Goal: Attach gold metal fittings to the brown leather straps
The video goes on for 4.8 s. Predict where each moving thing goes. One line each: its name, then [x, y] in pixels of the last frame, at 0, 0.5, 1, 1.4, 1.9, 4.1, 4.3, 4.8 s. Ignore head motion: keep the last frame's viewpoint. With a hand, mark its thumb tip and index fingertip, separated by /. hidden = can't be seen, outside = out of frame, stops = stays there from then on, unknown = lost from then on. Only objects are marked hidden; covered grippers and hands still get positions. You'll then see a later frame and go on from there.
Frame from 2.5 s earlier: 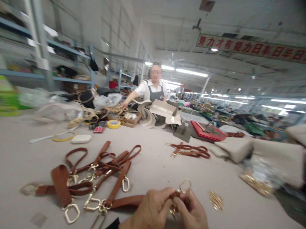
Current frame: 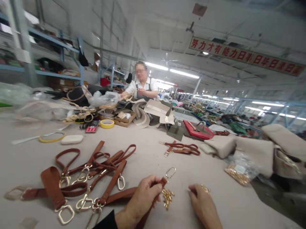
brown leather loop strap with gold clasp: [153, 200] [154, 207] [154, 207] [155, 211] [158, 191] hidden hidden hidden
brown leather loop strap with gold clasp: [53, 186] [53, 186] [53, 186] [53, 186] hidden hidden [34, 189] [93, 181]
left hand: [163, 188]/[163, 189] [168, 187]/[168, 190] [166, 189]/[170, 190] [170, 189]/[170, 193] [167, 188]/[166, 197] unknown
right hand: [192, 193]/[189, 191] [170, 190]/[170, 193] [170, 189]/[171, 191] [168, 189]/[173, 184] [164, 189]/[158, 193] [177, 219]/[174, 217] [169, 208]/[167, 210] [171, 205]/[170, 211]

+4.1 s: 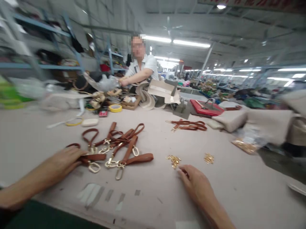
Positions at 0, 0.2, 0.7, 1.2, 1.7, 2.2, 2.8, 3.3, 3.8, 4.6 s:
brown leather loop strap with gold clasp: hidden [71, 159] [112, 151] [162, 159] [160, 154] [161, 165] [164, 171] [162, 168] [163, 171] [166, 169]
right hand: [181, 172]/[179, 172] [175, 166]/[174, 168] [177, 164]/[176, 168] [181, 166]/[176, 167] [181, 165]/[176, 165] [181, 155]/[180, 158] [174, 158]/[174, 160] [176, 159]/[176, 160] [175, 157]/[174, 158] [188, 154]/[188, 153]

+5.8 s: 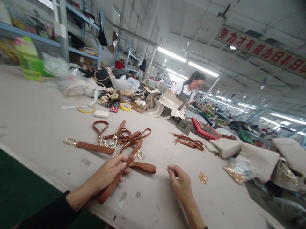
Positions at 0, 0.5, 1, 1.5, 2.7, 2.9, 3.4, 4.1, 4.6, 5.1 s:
brown leather loop strap with gold clasp: [114, 183] [111, 171] [140, 159] [169, 168] [172, 168] [172, 168] [168, 174] [170, 172] [167, 174] [168, 170]
left hand: [131, 162]/[131, 164] [124, 157]/[124, 156] [149, 160]/[147, 154] [182, 159]/[181, 157] [182, 168]/[188, 171] [180, 168]/[185, 165] [179, 162]/[176, 159] [182, 165]/[180, 167] [180, 164]/[178, 167] [179, 164]/[179, 167]
right hand: [169, 169]/[167, 168] [142, 166]/[137, 160] [166, 160]/[162, 158] [187, 162]/[186, 162] [180, 166]/[183, 169] [180, 165]/[184, 169] [200, 171]/[199, 167] [204, 178]/[198, 174] [190, 167]/[190, 168] [182, 167]/[181, 168]

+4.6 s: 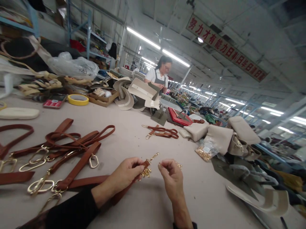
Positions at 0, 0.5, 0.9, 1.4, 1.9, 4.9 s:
brown leather loop strap with gold clasp: [130, 183] [131, 178] [131, 179] [130, 184] [135, 170] hidden
brown leather loop strap with gold clasp: [81, 163] [81, 163] [81, 163] [81, 163] [81, 163] [146, 150]
left hand: [148, 166]/[146, 169] [147, 165]/[147, 169] [145, 168]/[148, 171] [150, 167]/[146, 173] [147, 166]/[147, 172] [140, 162]/[142, 164]
right hand: [161, 165]/[162, 166] [150, 169]/[149, 170] [150, 168]/[148, 172] [149, 166]/[153, 163] [144, 168]/[140, 167] [151, 169]/[149, 168]

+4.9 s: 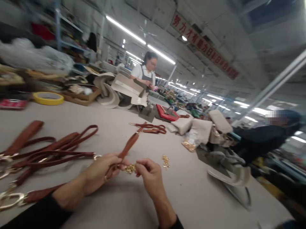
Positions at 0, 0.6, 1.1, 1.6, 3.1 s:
brown leather loop strap with gold clasp: [127, 148] [134, 149] [135, 154] [138, 152] [132, 149]
left hand: [121, 161]/[123, 162] [125, 169]/[126, 172] unknown
right hand: [133, 166]/[130, 165] [123, 168]/[123, 168] [124, 172]/[126, 170] [131, 167]/[135, 163] [161, 167]/[159, 168]

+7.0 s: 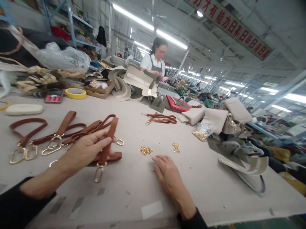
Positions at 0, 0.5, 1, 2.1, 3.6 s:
brown leather loop strap with gold clasp: [108, 141] [141, 142] [146, 144] [158, 150] [156, 147]
left hand: [113, 139]/[115, 138] [143, 148]/[138, 128] [144, 150]/[146, 151] [147, 154]/[152, 156] [149, 154]/[145, 156]
right hand: [156, 166]/[152, 160] [154, 154]/[151, 153] [144, 159]/[144, 160] [144, 160]/[147, 154] [178, 151]/[175, 150]

